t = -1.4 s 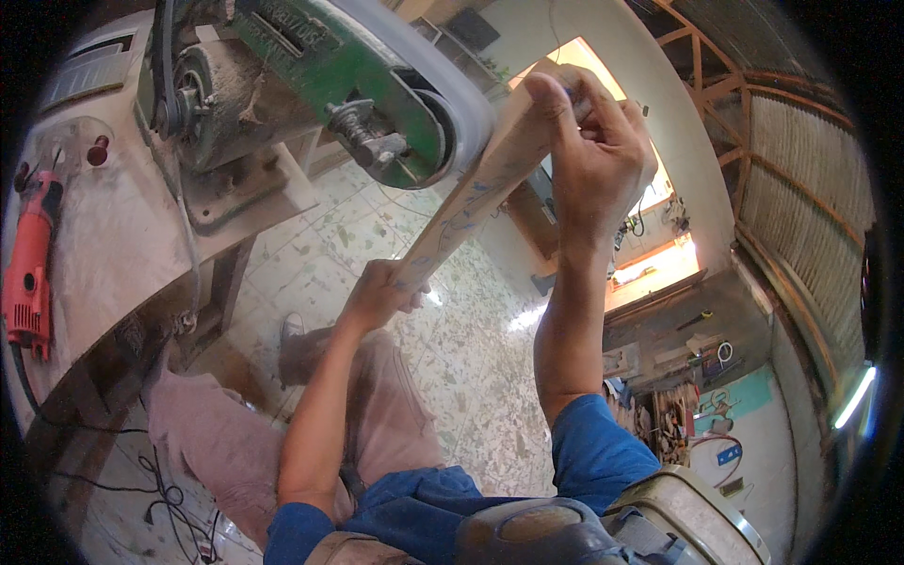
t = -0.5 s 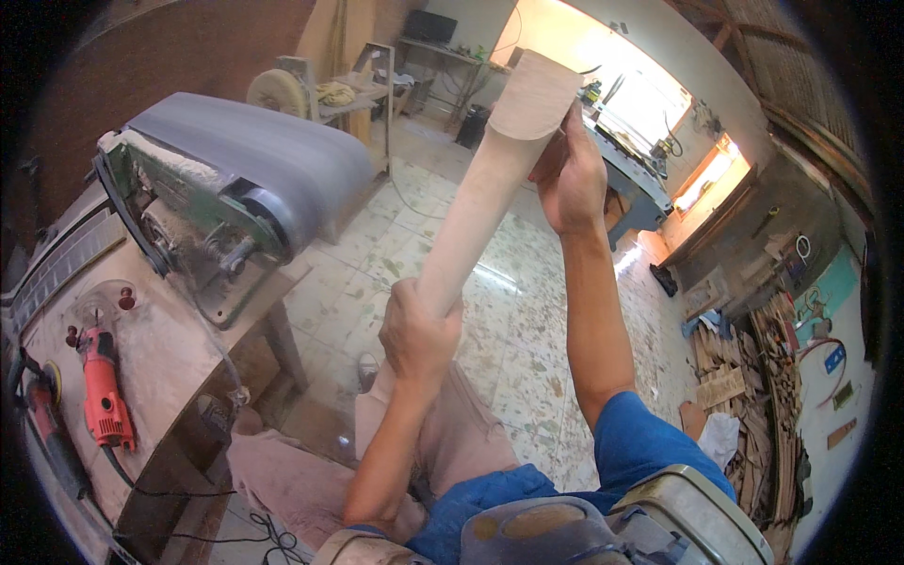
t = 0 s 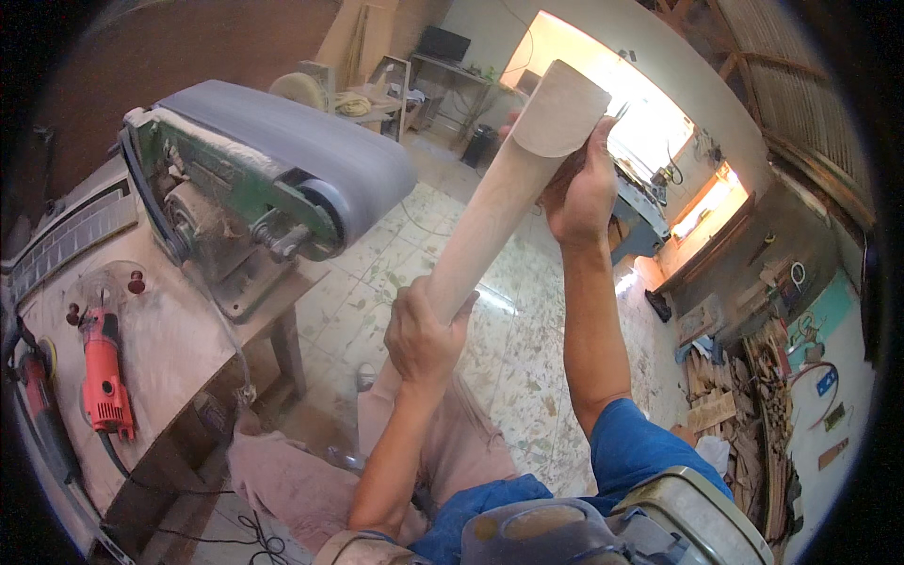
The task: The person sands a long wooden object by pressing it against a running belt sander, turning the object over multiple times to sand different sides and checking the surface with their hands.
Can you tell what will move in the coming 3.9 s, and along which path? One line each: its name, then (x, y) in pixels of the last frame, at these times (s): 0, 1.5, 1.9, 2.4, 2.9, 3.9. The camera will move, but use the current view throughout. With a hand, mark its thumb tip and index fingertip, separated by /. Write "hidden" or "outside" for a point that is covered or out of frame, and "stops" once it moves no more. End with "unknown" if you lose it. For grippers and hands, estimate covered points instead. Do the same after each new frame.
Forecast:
wooden guitar neck with blue vine inlay: (476, 240) (419, 260) (420, 256) (490, 276) (501, 256) (168, 267)
left hand: (477, 298)/(423, 279) (428, 302)/(417, 291) (428, 309)/(417, 298) (460, 321)/(423, 313) (446, 301)/(431, 289) unknown
right hand: (610, 120)/(547, 90) (494, 59)/(460, 38) (489, 85)/(469, 59) (640, 184)/(605, 153) (620, 193)/(596, 167) (595, 505)/(470, 420)

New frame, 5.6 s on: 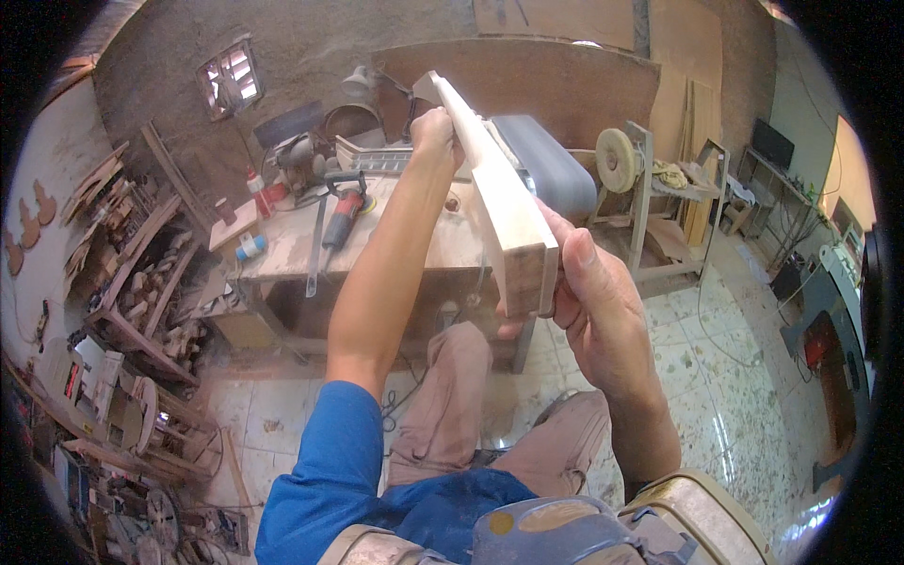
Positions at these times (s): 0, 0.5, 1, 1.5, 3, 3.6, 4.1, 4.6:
wooden guitar neck with blue vine inlay: (468, 130) (512, 105) (522, 133) (517, 146) (505, 145) (494, 148) (534, 151) (492, 145)
left hand: (452, 108)/(465, 109) (454, 73)/(464, 67) (462, 125)/(468, 121) (463, 151)/(462, 138) (426, 153)/(426, 145) (400, 159)/(402, 151) (482, 151)/(479, 142) (408, 156)/(407, 148)
right hand: (588, 221)/(516, 202) (597, 238)/(577, 190) (648, 156)/(637, 135) (635, 154)/(623, 136) (625, 153)/(609, 133) (610, 153)/(596, 135) (661, 162)/(642, 139) (605, 142)/(590, 129)

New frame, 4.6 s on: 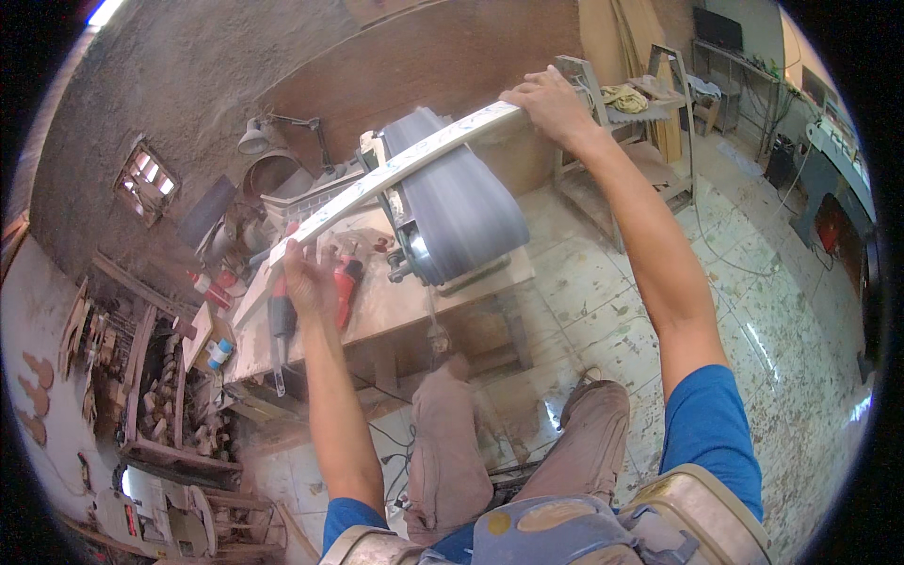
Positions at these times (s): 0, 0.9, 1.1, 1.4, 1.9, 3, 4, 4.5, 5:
wooden guitar neck with blue vine inlay: (381, 177) (436, 152) (416, 161) (380, 177) (338, 185) (306, 272) (309, 252) (355, 221) (424, 167)
left hand: (289, 243)/(294, 223) (365, 193)/(364, 177) (341, 209)/(343, 192) (290, 240)/(296, 219) (230, 249)/(253, 225) (221, 188)/(248, 161) (283, 169)/(290, 155) (235, 181)/(271, 154) (326, 209)/(340, 188)
right hand: (526, 105)/(502, 96) (607, 103)/(571, 78) (582, 100)/(552, 84) (526, 103)/(505, 95) (513, 123)/(488, 106) (460, 515)/(440, 407) outside/(344, 407) (552, 399)/(505, 319) (605, 120)/(574, 103)

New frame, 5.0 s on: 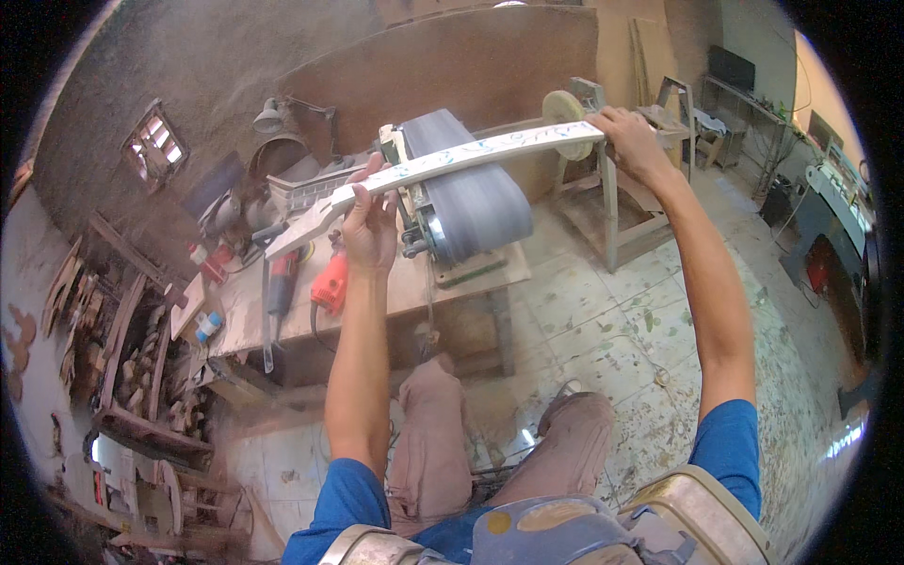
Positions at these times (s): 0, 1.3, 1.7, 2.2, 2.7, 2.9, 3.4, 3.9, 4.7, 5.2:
wooden guitar neck with blue vine inlay: (445, 161) (429, 156) (398, 168) (375, 174) (428, 156) (442, 155) (383, 171) (410, 164) (432, 200) (438, 189)
left hand: (349, 186)/(363, 169) (333, 199)/(339, 180) (296, 220)/(303, 198) (262, 239)/(271, 218) (331, 198)/(338, 179) (351, 192)/(355, 173) (271, 225)/(281, 206) (303, 208)/(312, 191) (314, 251)/(323, 225) (324, 250)/(318, 211)
right hand: (614, 141)/(588, 121) (588, 121)/(565, 104) (549, 118)/(531, 107) (525, 131)/(502, 117) (589, 123)/(562, 103) (605, 125)/(576, 103) (537, 136)/(517, 121) (576, 138)/(551, 114) (629, 158)/(596, 130) (626, 148)/(610, 116)

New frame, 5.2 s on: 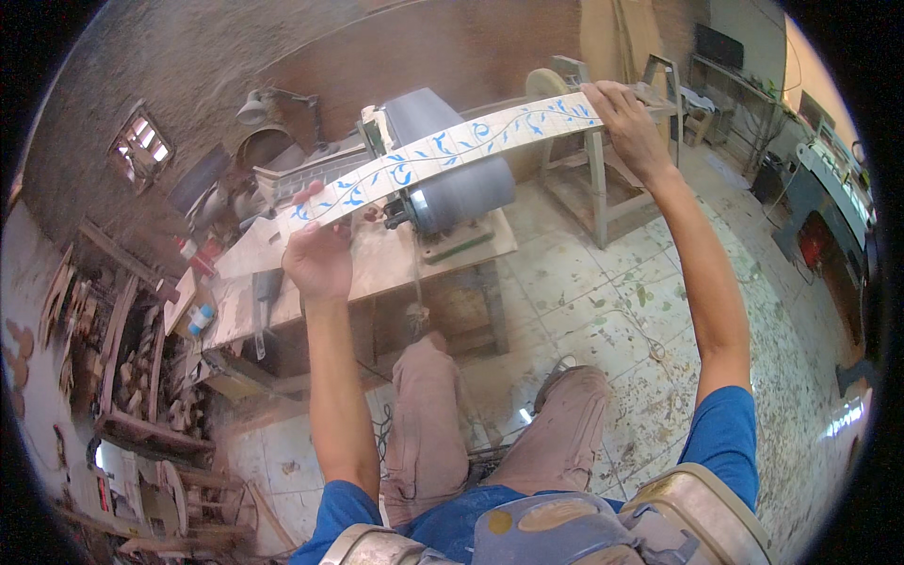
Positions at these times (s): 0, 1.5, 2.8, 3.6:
wooden guitar neck with blue vine inlay: (417, 161) (388, 187) (347, 194) (368, 196)
left hand: (307, 228)/(300, 191) (243, 253)/(263, 236) (205, 273)/(219, 249) (226, 266)/(250, 244)
right hand: (606, 116)/(588, 85) (584, 140)/(553, 122) (521, 124)/(513, 108) (565, 145)/(541, 124)

